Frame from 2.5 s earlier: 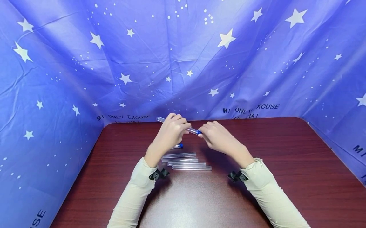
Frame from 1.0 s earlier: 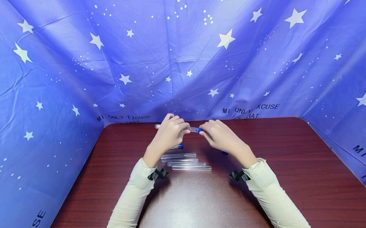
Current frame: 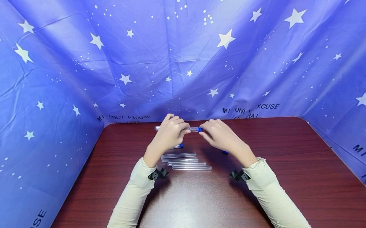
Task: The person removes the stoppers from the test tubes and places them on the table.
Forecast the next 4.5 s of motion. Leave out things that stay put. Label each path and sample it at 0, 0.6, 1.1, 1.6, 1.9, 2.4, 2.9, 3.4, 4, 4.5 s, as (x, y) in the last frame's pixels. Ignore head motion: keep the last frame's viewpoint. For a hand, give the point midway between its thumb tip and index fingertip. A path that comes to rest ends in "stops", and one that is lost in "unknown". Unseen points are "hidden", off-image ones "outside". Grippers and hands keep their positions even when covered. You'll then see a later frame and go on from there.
clear test tube: (177, 129) (176, 129) (177, 129) (176, 129) (176, 129) (175, 129) (174, 128) (171, 126) (170, 126) (169, 129)
blue stopper: (200, 130) (200, 129) (201, 130) (200, 129) (200, 129) (200, 129) (200, 130) (202, 127) (208, 120) (211, 123)
left hand: (194, 130) (194, 130) (194, 130) (193, 129) (194, 129) (193, 129) (192, 128) (189, 126) (188, 126) (186, 129)
right hand: (205, 132) (205, 132) (205, 132) (206, 131) (206, 132) (205, 132) (205, 132) (207, 129) (213, 123) (217, 127)

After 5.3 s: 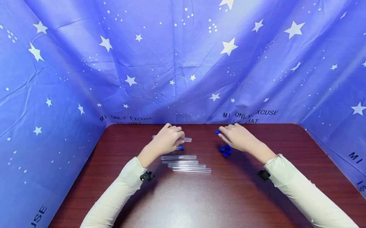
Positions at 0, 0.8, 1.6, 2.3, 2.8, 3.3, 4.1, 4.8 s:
clear test tube: (172, 138) (171, 143) (169, 148) (169, 150) stops
blue stopper: (218, 132) (221, 138) (219, 143) stops
left hand: (187, 141) (187, 145) (185, 151) (185, 153) (187, 155) stops
right hand: (226, 135) (229, 140) (227, 144) stops

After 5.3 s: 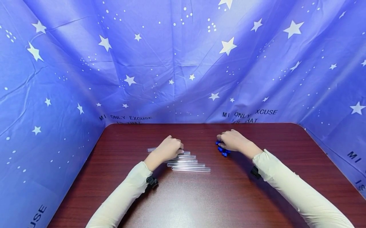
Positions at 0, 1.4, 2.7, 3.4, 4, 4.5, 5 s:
clear test tube: hidden (168, 148) (168, 147) (168, 147) (169, 142) (170, 138) (172, 136)
blue stopper: hidden (180, 147) (180, 147) (180, 146) (183, 139) (188, 136) (191, 134)
left hand: (187, 153) (180, 140) (178, 147) (178, 148) (181, 141) (185, 138) (187, 136)
right hand: (226, 145) (206, 134) (194, 141) (194, 142) (194, 141) (195, 138) (198, 136)

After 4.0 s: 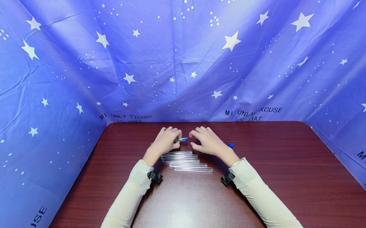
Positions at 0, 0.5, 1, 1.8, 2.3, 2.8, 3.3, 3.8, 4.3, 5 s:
clear test tube: (170, 142) (171, 138) (173, 136) (175, 131) (176, 131) (177, 130) (178, 130) (177, 132) (175, 130) (175, 129)
blue stopper: (185, 139) (189, 136) (192, 134) (197, 129) (197, 132) (198, 131) (199, 132) (197, 133) stops
left hand: (182, 141) (186, 138) (188, 135) (193, 131) (194, 132) (195, 131) (197, 133) (196, 133) (193, 133) (192, 133)
right hand: (196, 141) (197, 137) (200, 135) (204, 130) (203, 133) (204, 132) (206, 134) stops

